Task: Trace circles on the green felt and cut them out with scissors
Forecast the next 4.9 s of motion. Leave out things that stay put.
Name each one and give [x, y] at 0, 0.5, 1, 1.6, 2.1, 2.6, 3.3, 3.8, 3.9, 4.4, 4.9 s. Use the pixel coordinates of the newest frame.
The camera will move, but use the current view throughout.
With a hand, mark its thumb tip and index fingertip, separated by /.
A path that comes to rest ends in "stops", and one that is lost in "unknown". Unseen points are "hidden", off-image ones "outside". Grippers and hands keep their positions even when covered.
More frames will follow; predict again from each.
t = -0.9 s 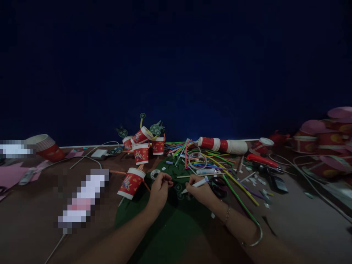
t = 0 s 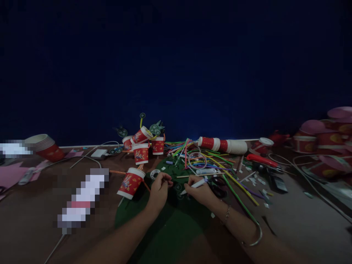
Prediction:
white marker pen: [195, 186] [195, 186] [195, 186] [195, 186] [195, 185] [195, 186] [196, 186] [201, 180] [201, 180] [195, 184] [192, 185]
right hand: [185, 185]/[191, 188] [185, 185]/[190, 189] [184, 185]/[190, 189] [184, 185]/[190, 189] [184, 184]/[190, 187] [185, 186]/[191, 189] [185, 186]/[191, 189] [193, 177]/[198, 182] [194, 177]/[199, 182] [187, 178]/[192, 183] [183, 182]/[187, 186]

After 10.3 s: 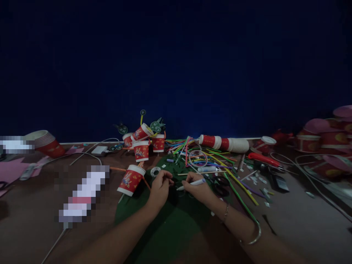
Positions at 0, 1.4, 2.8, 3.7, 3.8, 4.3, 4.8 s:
white marker pen: [191, 185] [196, 180] [196, 180] [197, 181] [197, 181] [196, 179] [191, 183]
right hand: [183, 182]/[188, 186] [188, 177]/[193, 181] [190, 176]/[194, 180] [190, 179]/[194, 181] [190, 179]/[193, 181] [188, 174]/[193, 180] [182, 180]/[187, 184]

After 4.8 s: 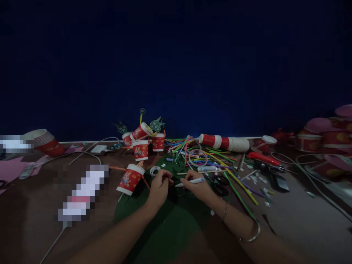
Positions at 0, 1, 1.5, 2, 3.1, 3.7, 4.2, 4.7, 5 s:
white marker pen: [190, 183] [191, 184] [195, 177] [196, 178] [194, 180] [195, 179] [194, 180] stops
right hand: [182, 180]/[187, 183] [183, 182]/[188, 185] [187, 172]/[191, 177] [186, 172]/[189, 177] [185, 178]/[189, 181] [186, 177]/[191, 181] [185, 177]/[190, 181] [185, 180]/[191, 184] [185, 181]/[190, 185]

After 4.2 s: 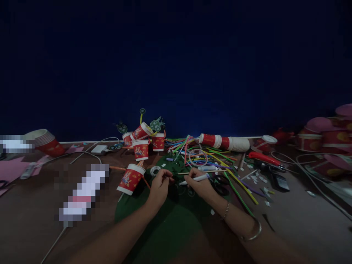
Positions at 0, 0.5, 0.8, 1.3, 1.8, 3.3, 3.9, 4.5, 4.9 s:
left hand: [169, 178]/[172, 176] [170, 178]/[172, 177] [170, 178]/[172, 177] [170, 178]/[172, 176] [170, 178]/[172, 176] [191, 213]/[188, 200] stops

